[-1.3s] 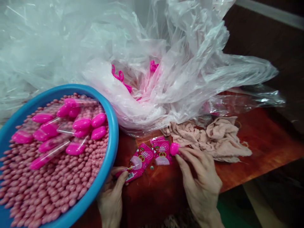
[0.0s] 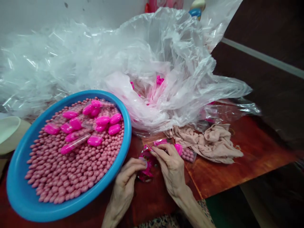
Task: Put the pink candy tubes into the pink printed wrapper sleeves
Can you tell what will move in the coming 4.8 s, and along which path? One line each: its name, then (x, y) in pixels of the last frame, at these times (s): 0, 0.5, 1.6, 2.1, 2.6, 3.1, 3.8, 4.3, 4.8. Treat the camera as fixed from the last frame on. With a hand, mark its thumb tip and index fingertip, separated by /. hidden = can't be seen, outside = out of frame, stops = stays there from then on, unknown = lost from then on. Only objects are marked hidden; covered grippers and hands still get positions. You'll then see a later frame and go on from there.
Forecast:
pink printed wrapper sleeve: (148, 161) (148, 157) (161, 161) (157, 160) (156, 157) (154, 148) (154, 147) (157, 146) (161, 149)
clear candy tube with pink cap: (185, 153) (185, 153) (185, 153) (185, 153) (183, 151) (179, 164) (177, 161) (179, 165) (181, 151)
left hand: (137, 168)/(148, 169) (138, 153)/(145, 144) (162, 156)/(157, 158) (158, 157)/(156, 153) (158, 151)/(154, 148) (154, 139)/(154, 139) (153, 139)/(154, 139) (156, 140)/(159, 142) (164, 143)/(161, 142)
right hand: (155, 149)/(149, 148) (165, 159)/(159, 155) (164, 168)/(163, 181) (162, 162)/(163, 176) (185, 154)/(183, 144) (177, 162)/(178, 162) (171, 159)/(175, 158) (172, 161)/(177, 160) (175, 157)/(180, 143)

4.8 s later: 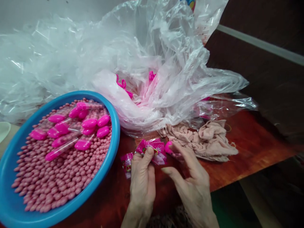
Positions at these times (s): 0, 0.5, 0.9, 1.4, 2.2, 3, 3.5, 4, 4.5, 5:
pink printed wrapper sleeve: (151, 151) (152, 151) (147, 148) (151, 146) (156, 142) (154, 144) (152, 144) (149, 146) (149, 147) (154, 147)
clear candy tube with pink cap: (174, 151) (174, 150) (175, 155) (170, 161) (168, 162) (167, 160) (165, 161) (161, 163) (160, 164) (162, 166)
left hand: (154, 145)/(151, 144) (154, 149)/(151, 149) (146, 145)/(144, 144) (150, 145)/(149, 144) (162, 149)/(156, 142) (165, 152)/(161, 144) (160, 150)/(164, 149) (156, 151)/(163, 148) (155, 156)/(163, 152) (161, 156)/(169, 152)
right hand: (166, 159)/(171, 143) (177, 154)/(172, 147) (175, 154)/(175, 155) (167, 162)/(169, 162) (165, 162)/(164, 157) (164, 164)/(163, 157) (161, 164)/(160, 157) (157, 168)/(152, 173) (157, 168)/(156, 180) (159, 170)/(152, 168)

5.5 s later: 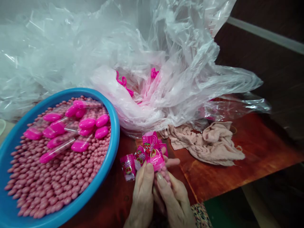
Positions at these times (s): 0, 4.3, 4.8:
pink printed wrapper sleeve: (153, 151) (157, 156) (179, 171)
clear candy tube with pink cap: (161, 170) (137, 184) (149, 203)
left hand: (151, 159)/(165, 155) (142, 193)/(152, 180) (159, 196)/(165, 192)
right hand: (159, 176)/(154, 182) (128, 192)/(140, 175) (159, 197)/(153, 178)

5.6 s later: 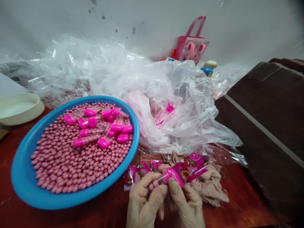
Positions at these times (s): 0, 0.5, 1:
pink printed wrapper sleeve: (188, 169) (184, 168) (172, 163)
left hand: (167, 182)/(170, 185) (170, 182)/(172, 189) (160, 173)/(164, 182)
right hand: (167, 179)/(164, 173) (170, 172)/(167, 170) (163, 174)/(157, 174)

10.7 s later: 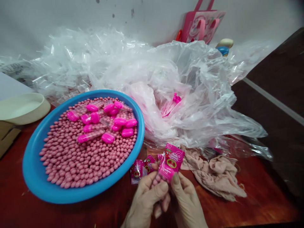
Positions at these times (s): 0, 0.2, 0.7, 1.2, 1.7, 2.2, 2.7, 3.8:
pink printed wrapper sleeve: (171, 162) (169, 160) (177, 162) (163, 162) (156, 149) (159, 158) (160, 158) (168, 177)
clear candy tube with pink cap: (160, 179) (158, 178) (174, 186) (167, 183) (169, 185) (179, 182) (176, 166) (178, 167)
left hand: (169, 179)/(171, 187) (167, 178)/(169, 187) (161, 172)/(165, 180) (168, 153)/(174, 165) (158, 141)/(163, 146) (162, 148)/(162, 150) (164, 149)/(160, 150) (165, 166)/(163, 174)
right hand: (168, 169)/(159, 168) (165, 170)/(157, 171) (179, 170)/(171, 170) (162, 180)/(160, 169) (163, 178)/(161, 187) (173, 173)/(170, 181) (173, 168)/(177, 157) (176, 184)/(177, 171)

